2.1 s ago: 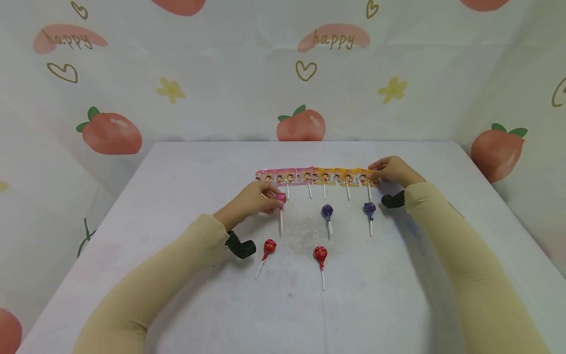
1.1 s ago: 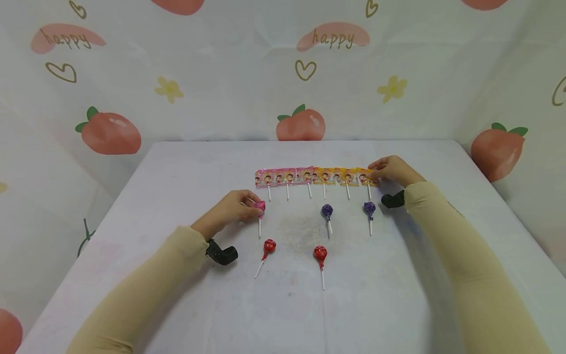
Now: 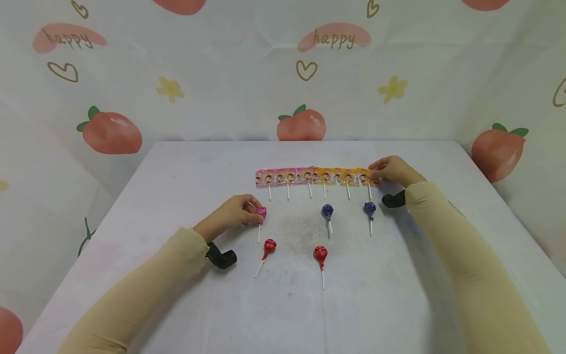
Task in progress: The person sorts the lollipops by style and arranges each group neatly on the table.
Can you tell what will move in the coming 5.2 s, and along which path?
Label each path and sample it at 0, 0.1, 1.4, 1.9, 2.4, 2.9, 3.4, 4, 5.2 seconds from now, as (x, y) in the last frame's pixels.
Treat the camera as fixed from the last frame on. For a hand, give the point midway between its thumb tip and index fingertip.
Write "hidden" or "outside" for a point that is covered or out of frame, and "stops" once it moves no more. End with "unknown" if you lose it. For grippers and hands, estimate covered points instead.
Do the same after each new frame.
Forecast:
red lollipop: (321, 260) (321, 260) (321, 260) (321, 260) (320, 259) (321, 259) (310, 232) (286, 209) (272, 217)
right hand: (367, 172) (368, 172) (332, 168) (310, 243) (314, 256) (314, 256) (303, 228) (281, 205) (268, 213)

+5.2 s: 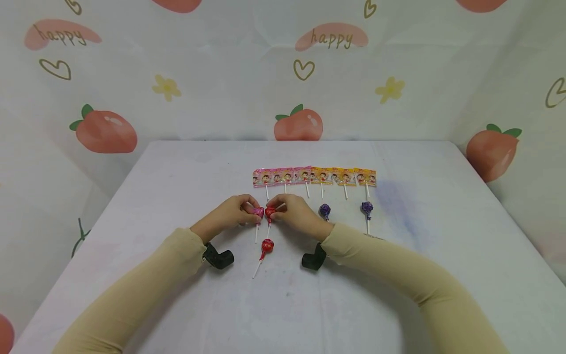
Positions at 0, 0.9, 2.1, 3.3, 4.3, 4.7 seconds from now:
right hand: (265, 213) (265, 213) (264, 214) (263, 207) (261, 248) (260, 248)

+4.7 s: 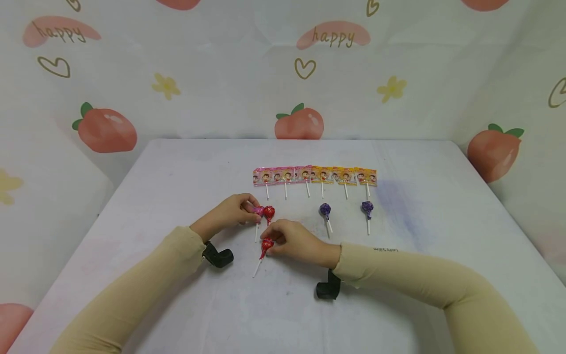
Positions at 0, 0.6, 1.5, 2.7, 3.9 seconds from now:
red lollipop: (264, 249) (271, 224) (281, 216) stops
right hand: (260, 248) (268, 220) (277, 211) stops

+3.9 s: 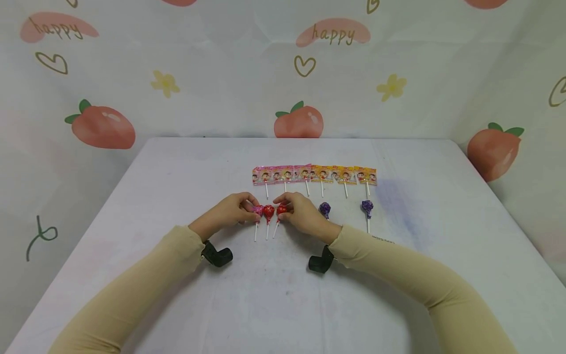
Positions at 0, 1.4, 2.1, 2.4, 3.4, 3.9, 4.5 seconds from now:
purple lollipop: (325, 212) (325, 212) (325, 212) (325, 212) (325, 213) (323, 215) (311, 201)
right hand: (273, 211) (272, 210) (279, 190) (298, 176) (322, 206) (319, 211) (307, 195)

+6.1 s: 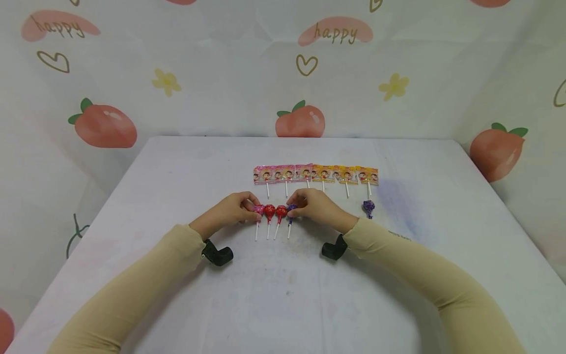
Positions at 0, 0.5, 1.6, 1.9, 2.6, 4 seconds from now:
right hand: (284, 211) (283, 211) (283, 209) (289, 200) (335, 172) (364, 206)

